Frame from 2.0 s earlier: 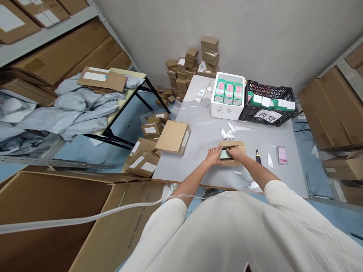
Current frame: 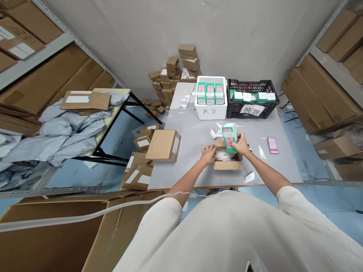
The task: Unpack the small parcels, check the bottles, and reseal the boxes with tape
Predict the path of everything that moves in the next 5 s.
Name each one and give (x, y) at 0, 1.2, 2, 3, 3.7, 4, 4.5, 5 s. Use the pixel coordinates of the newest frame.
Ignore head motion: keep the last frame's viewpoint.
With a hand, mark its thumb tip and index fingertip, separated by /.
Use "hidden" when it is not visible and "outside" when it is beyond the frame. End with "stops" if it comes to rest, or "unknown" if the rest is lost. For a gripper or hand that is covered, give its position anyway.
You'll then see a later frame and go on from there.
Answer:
small opened cardboard box: (227, 155) (221, 153) (213, 136) (207, 133) stops
green product box: (230, 138) (244, 148) (244, 148) (244, 148) (242, 150) (240, 150) (233, 146) (229, 150)
left hand: (215, 158)/(219, 147) (210, 153)/(204, 147) (205, 141)/(202, 136) (203, 140)/(203, 133) (234, 155)/(235, 149) (241, 160)/(237, 152) (233, 147)/(229, 146) (229, 155)/(227, 151)
right hand: (232, 142)/(236, 137) (233, 151)/(234, 150) (222, 137)/(223, 135) (222, 137)/(223, 133) (246, 151)/(245, 149) (246, 156)/(244, 151) (238, 152)/(238, 144) (230, 154)/(227, 143)

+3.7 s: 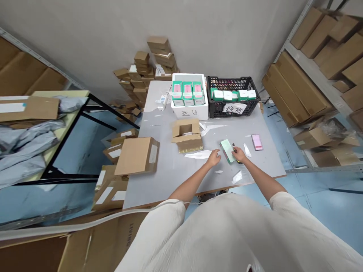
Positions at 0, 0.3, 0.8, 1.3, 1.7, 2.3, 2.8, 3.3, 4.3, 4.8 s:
green product box: (228, 150) (227, 151) (219, 148) (214, 153) (212, 155) (212, 156) (212, 156) (211, 156) (210, 156) (209, 159)
left hand: (220, 156)/(221, 150) (228, 160)/(224, 152) (218, 149)/(215, 147) (215, 157)/(213, 153) (212, 161)/(208, 154) (215, 162)/(208, 146) (214, 161)/(209, 148) (214, 162)/(207, 144) (212, 163)/(207, 160) (211, 163)/(208, 159)
right hand: (232, 151)/(232, 148) (233, 156)/(231, 151) (224, 153)/(224, 144) (216, 156)/(212, 145) (215, 158)/(213, 147) (214, 159)/(214, 146) (213, 158)/(213, 150) (214, 146)/(214, 143) (216, 153)/(215, 155) (213, 158)/(212, 151)

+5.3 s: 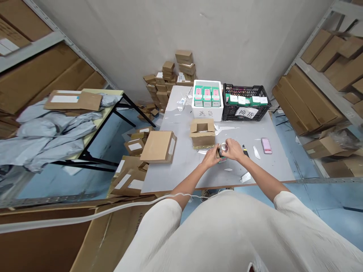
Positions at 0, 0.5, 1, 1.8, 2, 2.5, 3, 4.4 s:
pale blue bottle: (223, 148) (226, 140) (223, 136) (224, 137) stops
right hand: (224, 150)/(225, 146) (229, 133)/(232, 127) (226, 137)/(223, 135) (227, 138)/(228, 137) (227, 139)/(228, 137) (227, 139)/(228, 137) (226, 140)/(225, 137) (225, 140)/(225, 127)

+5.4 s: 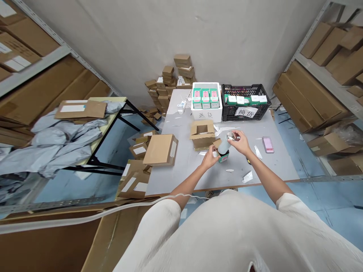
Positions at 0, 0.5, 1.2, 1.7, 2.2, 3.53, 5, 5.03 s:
green product box: (223, 156) (222, 154) (223, 153) (222, 152) (223, 153) (220, 155) (203, 109) (202, 109)
pale blue bottle: (225, 144) (224, 149) (223, 150) hidden hidden hidden hidden hidden
left hand: (219, 157)/(216, 147) (219, 157)/(218, 146) (218, 156)/(218, 145) (220, 151)/(219, 145) (221, 153)/(220, 149) (217, 157)/(222, 153) unknown
right hand: (228, 139)/(230, 132) (224, 151)/(224, 143) (225, 149)/(226, 146) (227, 149)/(226, 144) (228, 152)/(226, 147) (227, 158)/(224, 154) (208, 122)/(214, 123) (207, 121)/(213, 122)

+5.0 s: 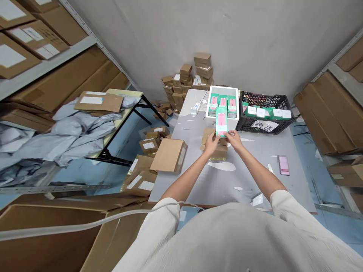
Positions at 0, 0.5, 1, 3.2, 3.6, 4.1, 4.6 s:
small opened cardboard box: (216, 147) (216, 147) (216, 147) (183, 142) (138, 154) (141, 163) (141, 163)
green product box: (222, 122) (213, 107) (213, 98) (216, 97) stops
sealed cardboard parcel with white label: (170, 156) (170, 156) (170, 156) (170, 156) (170, 156) (175, 157) (182, 154)
left hand: (219, 133)/(217, 129) (213, 119)/(212, 116) (213, 113)/(212, 109) unknown
right hand: (223, 132)/(229, 133) (217, 116)/(219, 120) (217, 113)/(220, 111) (196, 146)/(198, 134) (152, 154)/(158, 141) (164, 157)/(166, 153) (188, 165)/(190, 160)

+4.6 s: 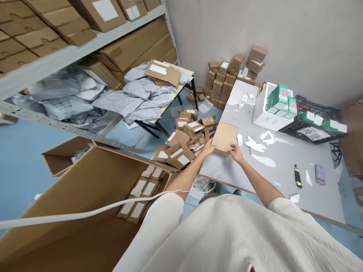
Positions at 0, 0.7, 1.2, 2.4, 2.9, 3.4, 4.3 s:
sealed cardboard parcel with white label: (225, 138) (243, 151) (254, 159) (272, 165) (271, 166) (271, 166) (270, 163)
right hand: (230, 149)/(230, 145) (251, 159)/(251, 155) (265, 163)/(265, 156) (284, 163)/(285, 159) (281, 165)/(280, 162) (281, 167)/(281, 160) (283, 168)/(281, 164)

